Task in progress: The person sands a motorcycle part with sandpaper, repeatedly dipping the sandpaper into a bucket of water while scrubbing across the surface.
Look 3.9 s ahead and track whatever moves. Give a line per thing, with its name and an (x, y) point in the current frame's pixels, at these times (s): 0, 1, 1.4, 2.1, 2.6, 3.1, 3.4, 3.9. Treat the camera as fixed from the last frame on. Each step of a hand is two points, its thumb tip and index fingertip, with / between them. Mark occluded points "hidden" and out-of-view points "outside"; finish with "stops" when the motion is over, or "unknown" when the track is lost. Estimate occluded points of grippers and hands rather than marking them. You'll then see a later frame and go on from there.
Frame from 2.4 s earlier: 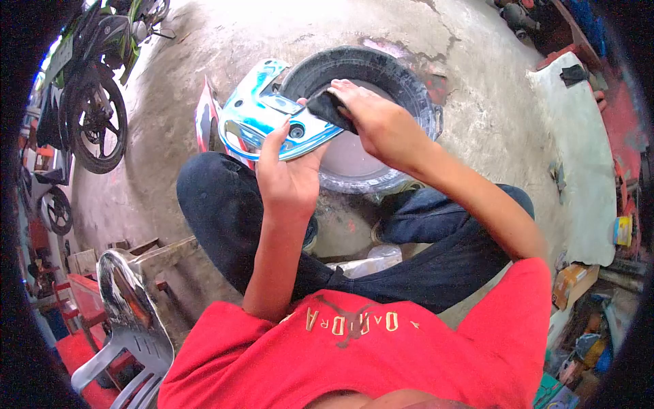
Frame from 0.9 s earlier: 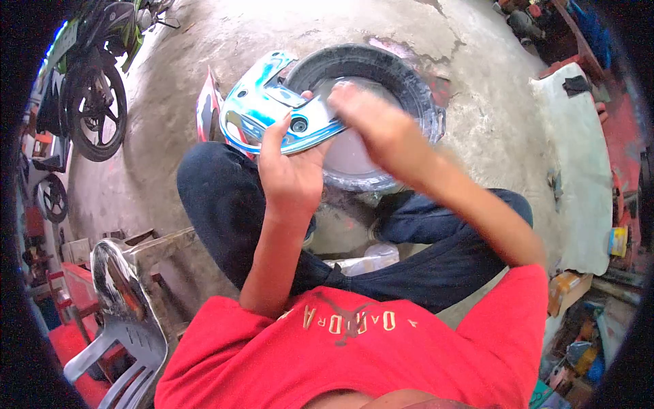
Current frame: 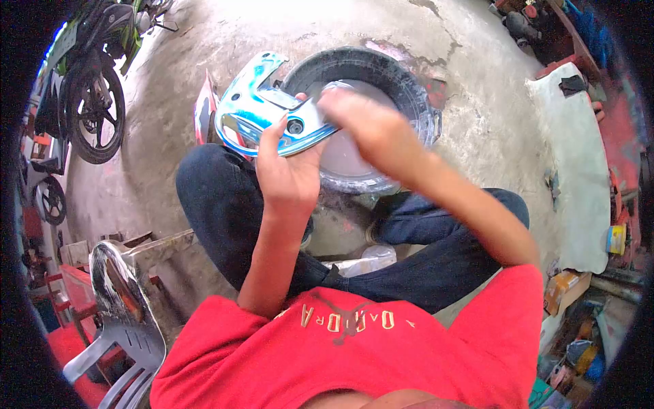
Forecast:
blue and white U-shaped motorcycle part: (257, 110) (334, 106) (331, 110) (336, 114) (346, 114) (336, 112) (336, 110) (350, 117)
dark grey piece of sandpaper: (329, 102) (390, 45) (335, 84) (328, 87) (377, 63) (321, 94) (322, 94) (379, 66)
left hand: (281, 119)/(292, 95) (340, 119)/(337, 96) (355, 132)/(311, 83) (359, 143)/(329, 92) (358, 148)/(330, 99) (359, 149)/(328, 93) (357, 146)/(322, 92) (368, 151)/(331, 96)
right hand: (351, 123)/(330, 100) (391, 61)/(384, 51) (371, 118)/(344, 86) (365, 121)/(338, 84) (378, 88)/(367, 59) (357, 123)/(331, 92) (357, 118)/(336, 87) (385, 80)/(371, 55)

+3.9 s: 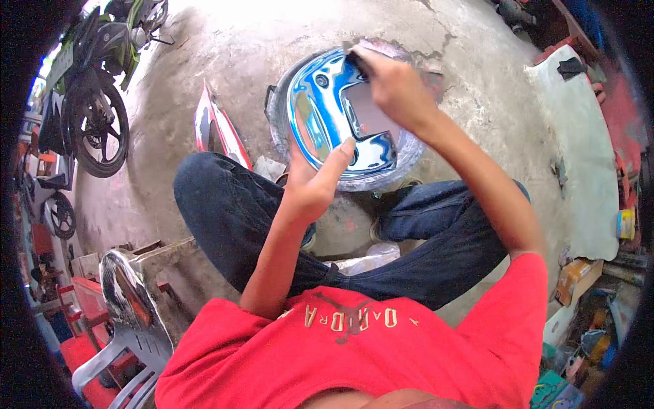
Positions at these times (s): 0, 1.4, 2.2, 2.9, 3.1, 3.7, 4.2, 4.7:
blue and white U-shaped motorcycle part: (329, 115) (326, 110) (327, 110) (324, 109) (328, 110) (318, 103) (336, 110) (318, 102)
dark grey piece of sandpaper: (358, 61) (357, 52) (327, 75) (320, 75) (356, 60) (298, 93) (370, 51) (301, 96)
right hand: (365, 75)/(348, 52) (368, 70)/(354, 49) (347, 105)/(331, 80) (346, 107)/(326, 76) (365, 81)/(350, 50) (336, 122)/(312, 87) (380, 64)/(370, 50) (338, 121)/(314, 91)

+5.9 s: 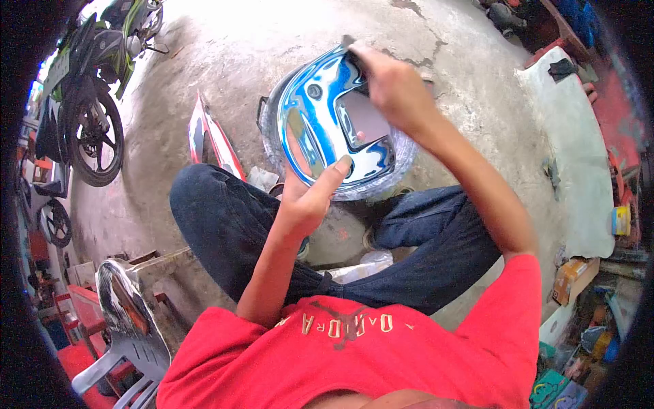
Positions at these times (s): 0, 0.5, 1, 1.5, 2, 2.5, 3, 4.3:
blue and white U-shaped motorcycle part: (323, 123) (310, 117) (321, 122) (329, 124) (312, 113) (318, 124) (279, 118) (287, 128)
dark grey piece of sandpaper: (355, 58) (306, 87) (318, 76) (334, 71) (287, 112) (350, 58) (287, 149) (288, 149)
left hand: (342, 163)/(301, 109) (337, 164)/(298, 108) (338, 163)/(307, 114) (349, 165)/(317, 113) (337, 168)/(316, 115) (304, 146)/(293, 98) (236, 128)/(258, 105) (252, 123)/(279, 110)
right hand: (359, 82)/(346, 50) (332, 128)/(308, 91) (339, 109)/(325, 84) (353, 103)/(333, 72) (330, 136)/(294, 108) (361, 89)/(347, 60) (322, 171)/(283, 154) (319, 163)/(281, 145)

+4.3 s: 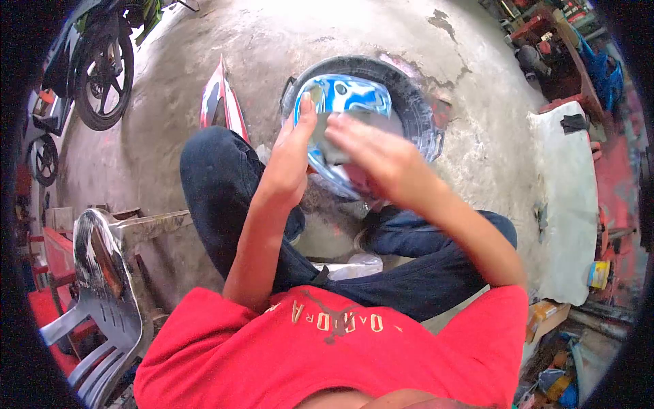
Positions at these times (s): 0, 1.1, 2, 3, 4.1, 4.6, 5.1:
blue and white U-shaped motorcycle part: (335, 115) (304, 99) (308, 100) (303, 98) (304, 102) (309, 103) (301, 100)
dark grey piece of sandpaper: (335, 135) (362, 94) (378, 88) (374, 87) (338, 132) (381, 89) (344, 126)
left hand: (304, 99)/(327, 95) (297, 105)/(312, 86) (303, 107)/(309, 88) (296, 102)/(308, 85) (295, 115)/(308, 99) (299, 108)/(313, 90) (295, 114)/(301, 95)
right hand: (359, 157)/(332, 130) (380, 117)/(365, 94) (389, 112)/(376, 86) (391, 114)/(374, 87) (368, 154)/(346, 123) (395, 114)/(381, 85) (372, 149)/(347, 121)

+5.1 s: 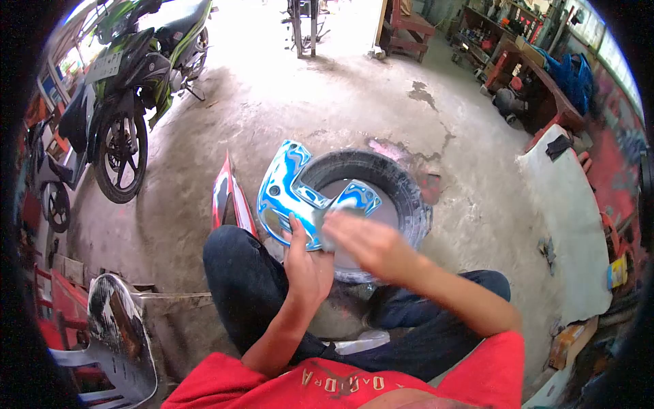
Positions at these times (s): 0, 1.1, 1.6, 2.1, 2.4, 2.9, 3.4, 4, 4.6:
dark grey piece of sandpaper: (330, 227) (349, 194) (352, 188) (331, 226) (330, 224) (357, 183) (406, 182) (351, 239) (359, 231)
left hand: (292, 220)/(296, 203) (296, 215)/(307, 198) (290, 217)/(302, 196) (295, 217)/(302, 197) (294, 216)/(304, 200) (295, 216)/(304, 198) (292, 215)/(298, 193) (293, 213)/(288, 198) (321, 217)/(300, 201)
right hand: (354, 242)/(331, 224) (368, 215)/(352, 193) (372, 218)/(350, 198) (353, 242)/(330, 223) (351, 241)/(331, 224) (373, 203)/(362, 181) (403, 176)/(406, 180) (350, 241)/(348, 237) (363, 233)/(363, 235)

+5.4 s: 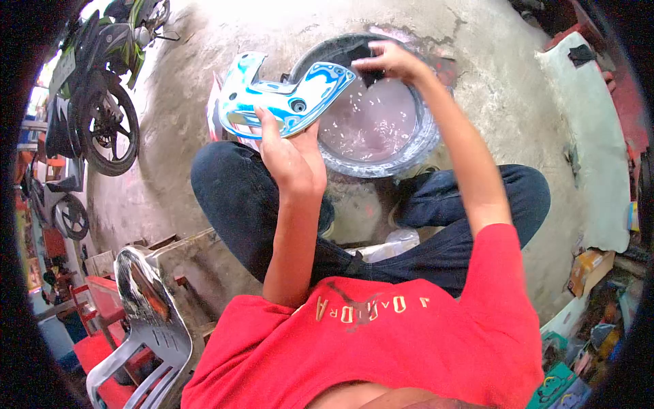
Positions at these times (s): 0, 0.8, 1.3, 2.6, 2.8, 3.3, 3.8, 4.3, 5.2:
blue and white U-shaped motorcycle part: (266, 100) (311, 93) (292, 96) (289, 101) (288, 101) (292, 102) (285, 101) (287, 100) (304, 101)
dark grey piece of sandpaper: (370, 63) (380, 52) (334, 89) (325, 102) (337, 90) (356, 71) (331, 102) (351, 79) (352, 78)
left hand: (258, 107)/(263, 87) (302, 98)/(320, 77) (285, 104)/(300, 82) (286, 106)/(299, 86) (282, 107)/(295, 89) (287, 107)/(299, 88) (280, 108)/(289, 88) (281, 106)/(291, 86) (300, 107)/(309, 88)
right hand: (355, 67)/(357, 60) (370, 70)/(372, 48) (368, 101)/(341, 82) (360, 106)/(338, 88) (365, 108)/(345, 89) (379, 87)/(365, 73) (360, 115)/(339, 98) (375, 96)/(359, 87) (368, 99)/(358, 89)

